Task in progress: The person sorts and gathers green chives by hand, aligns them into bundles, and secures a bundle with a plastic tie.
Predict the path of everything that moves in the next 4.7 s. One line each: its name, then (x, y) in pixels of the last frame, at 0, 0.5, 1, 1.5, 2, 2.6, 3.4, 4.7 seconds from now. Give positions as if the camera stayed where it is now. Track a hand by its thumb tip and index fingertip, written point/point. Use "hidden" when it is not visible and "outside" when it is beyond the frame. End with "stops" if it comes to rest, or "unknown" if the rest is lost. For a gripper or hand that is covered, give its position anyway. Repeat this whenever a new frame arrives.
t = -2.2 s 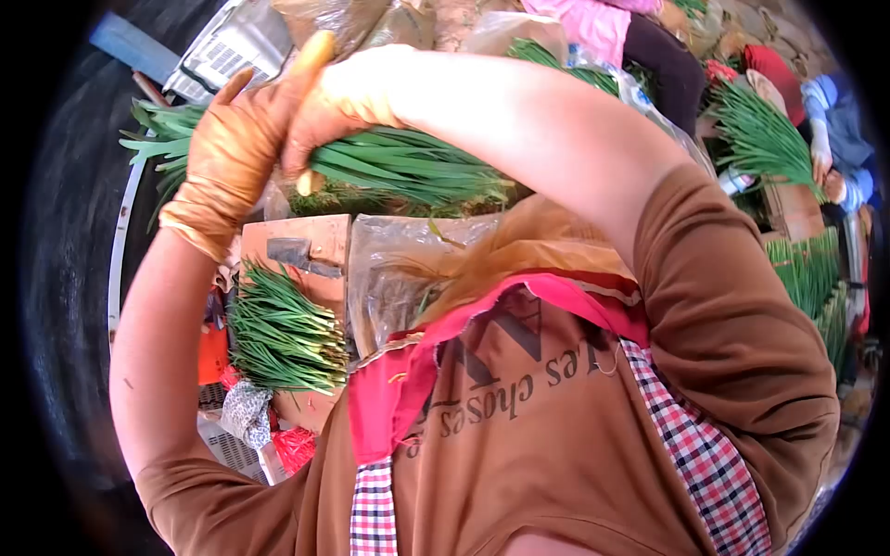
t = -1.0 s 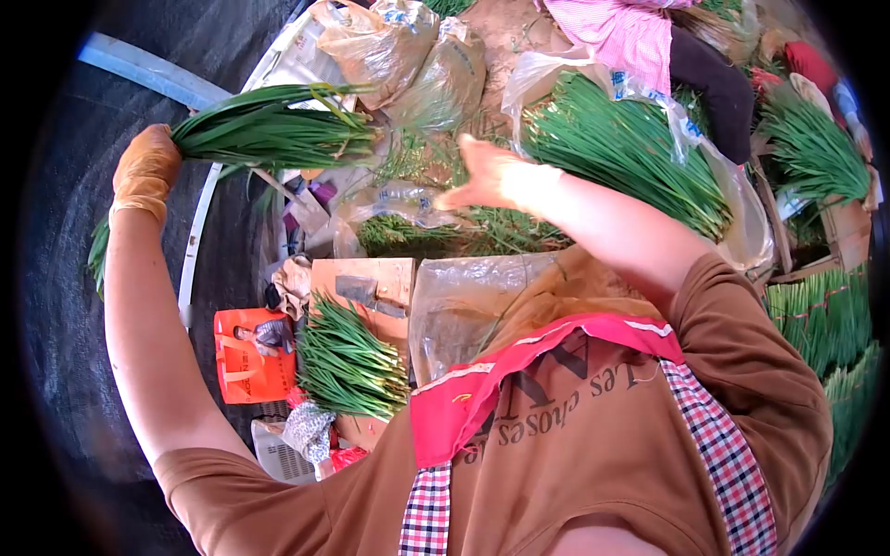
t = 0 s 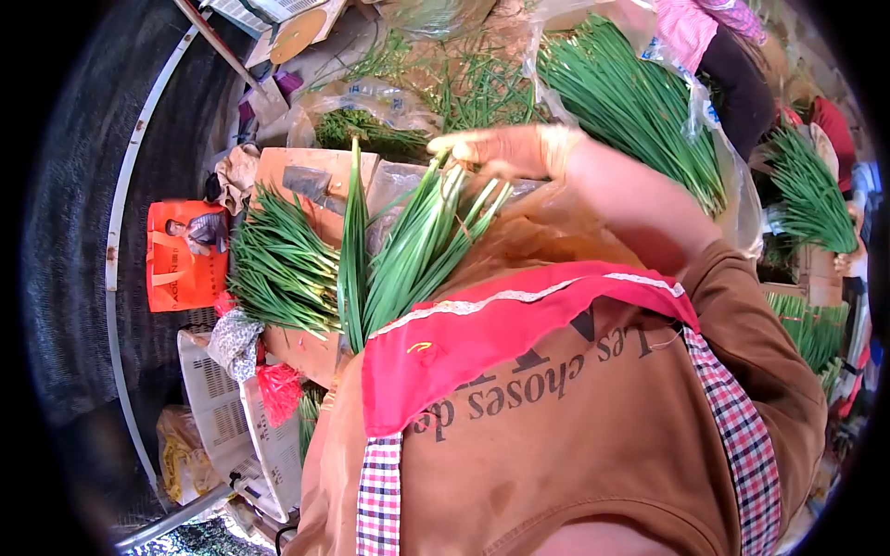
bunch of green chives: (406, 250) (417, 252) (393, 271) (420, 253) (393, 242) (389, 248) (392, 206) hidden
left hand: (314, 314)/(315, 311) (375, 337)/(374, 334) (372, 340)/(370, 338) (365, 330)/(362, 326) (356, 336)/(352, 331) (331, 325)/(326, 321) (339, 331)/(332, 326) unknown
right hand: (451, 150)/(442, 148) (516, 116)/(526, 112) (364, 239)/(362, 240) (503, 181)/(475, 129) (447, 187)/(461, 175) (383, 180)/(394, 178) (377, 292)/(385, 285) unknown

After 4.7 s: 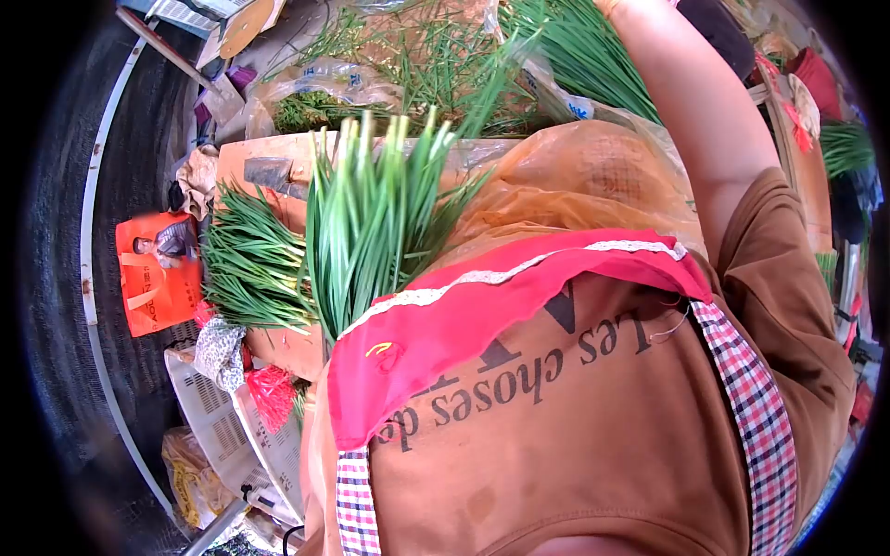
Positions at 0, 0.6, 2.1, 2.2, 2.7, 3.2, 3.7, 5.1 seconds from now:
bunch of green chives: hidden (310, 147) (194, 84) (196, 79) (159, 96) (197, 65) (257, 65) (338, 78)

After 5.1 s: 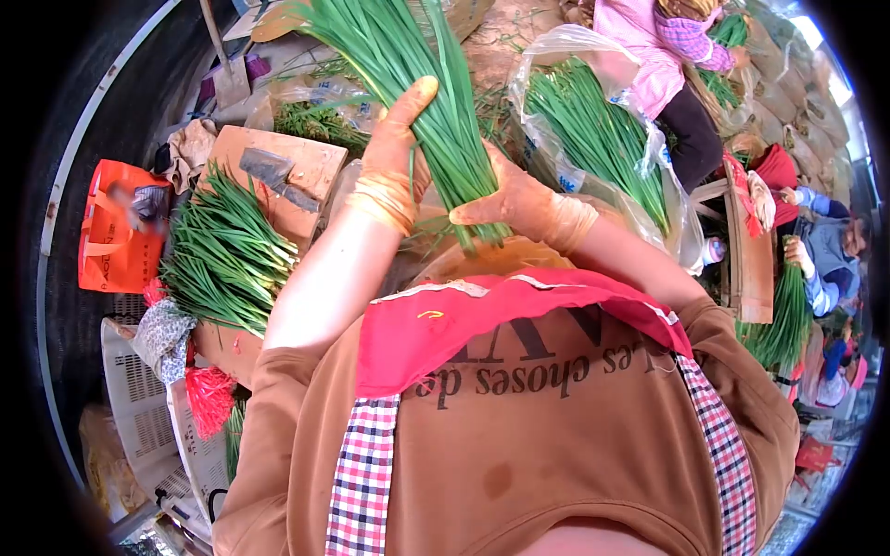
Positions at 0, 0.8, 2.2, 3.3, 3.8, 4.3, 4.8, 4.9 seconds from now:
bunch of green chives: (424, 97) (486, 71) (549, 75) (472, 62) (482, 59) (315, 78) (327, 125) (330, 126)
left hand: (428, 85)/(439, 80) (462, 91)/(471, 70) (395, 13)/(390, 35) (496, 231)/(507, 213) (496, 227)/(500, 200) (347, 223)/(336, 189) (334, 238)/(346, 237) (329, 241)/(335, 233)
right hand: (454, 224)/(450, 138) (491, 188)/(469, 172) (540, 166)/(511, 145) (529, 236)/(506, 225) outside (472, 35)/(469, 36) (413, 103)/(406, 102) (420, 94)/(412, 91)

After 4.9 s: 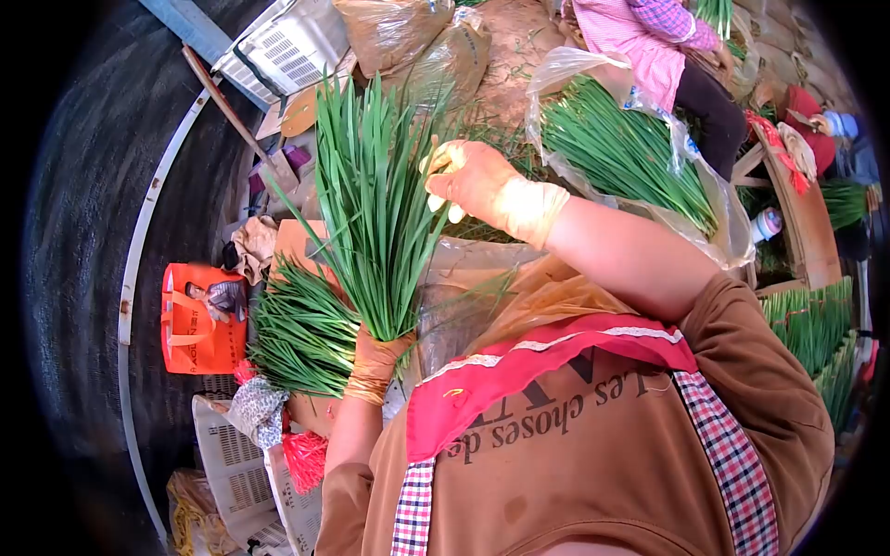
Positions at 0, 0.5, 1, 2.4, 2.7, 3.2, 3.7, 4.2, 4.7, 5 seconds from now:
bunch of green chives: (373, 215) (383, 218) (363, 206) (368, 215) (379, 204) (383, 214) (461, 226) (449, 229) (442, 211) (368, 210)
left hand: (396, 315)/(400, 306) (417, 328)/(412, 311) (413, 337)/(411, 321) (419, 348)/(410, 311) (416, 348)/(407, 313) (422, 340)/(418, 316) (427, 328)/(403, 316) (425, 327)/(402, 313) (425, 332)/(397, 315) (399, 319)/(385, 298)
right hand: (431, 183)/(424, 180) (423, 218)/(417, 223) (499, 123)/(513, 110) (375, 105)/(381, 109) outside (403, 126)/(414, 133) (429, 130)/(457, 103) (480, 187)/(493, 152) (579, 21)/(572, 3) (563, 102)/(579, 65)

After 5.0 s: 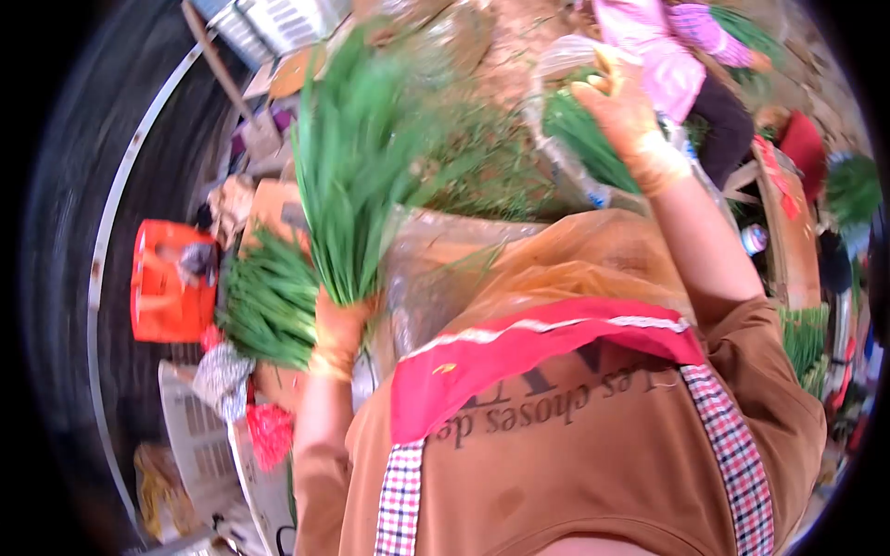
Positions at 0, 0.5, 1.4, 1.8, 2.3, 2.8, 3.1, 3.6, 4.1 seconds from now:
bunch of green chives: (355, 174) (280, 133) (421, 104) (210, 296) (265, 313) (261, 324) (261, 324) (261, 324) (251, 326)
pile of sorted green chives: (267, 299) (267, 299) (267, 299) (267, 299) (267, 299) (267, 299) (267, 299) (267, 299) (209, 332)
left hand: (377, 292)/(364, 268) (335, 179)/(353, 153) (490, 262)/(500, 247) (277, 310)/(284, 305) (301, 324)/(302, 333) (290, 335)/(289, 357) (272, 363)/(283, 372) (294, 392)/(293, 384) (260, 349)/(264, 350)
right hand: (577, 86)/(598, 52) (432, 248)/(420, 204) (447, 205)/(447, 137) (433, 221)/(429, 182) (410, 220)/(407, 195) (319, 251)/(312, 248) (311, 251)/(310, 251) (294, 268)/(296, 267) (255, 336)/(260, 332)

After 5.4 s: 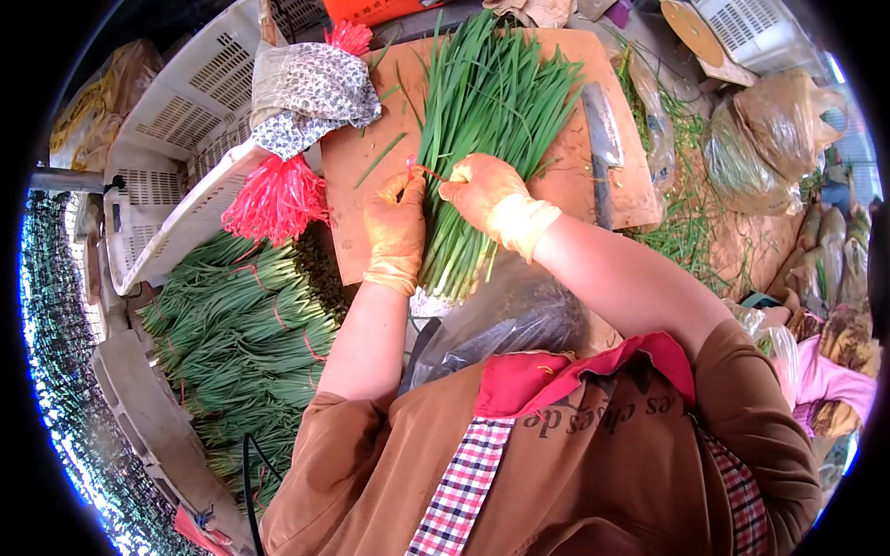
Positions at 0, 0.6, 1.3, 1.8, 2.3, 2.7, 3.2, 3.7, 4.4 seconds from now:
bunch of green chives: (480, 132) (489, 127) (505, 113) (499, 118) (483, 139) (484, 149) (490, 142) outside (317, 31)
pile of sorted green chives: (487, 128) (494, 125) (503, 113) (494, 115) (480, 136) (481, 142) (489, 135) (529, 13) (320, 44)
red plastic tie: (430, 172) (436, 178) (436, 177) (464, 201) (480, 214) (491, 219) (483, 196) hidden hidden
left hand: (421, 176)/(420, 175) (438, 195)/(436, 180) (479, 237)/(442, 174) (485, 223)/(414, 180) (484, 224)/(413, 181) (465, 214)/(444, 168) (475, 116)/(477, 114) (435, 53)/(478, 32) (393, 181)/(445, 93)
right hand: (444, 191)/(457, 194) (445, 197)/(452, 182) (448, 184)/(439, 176) (482, 196)/(478, 214) (527, 230)/(527, 243) (557, 183)/(550, 180) (470, 170)/(477, 128) (531, 192)/(538, 81) (466, 177)/(488, 54)

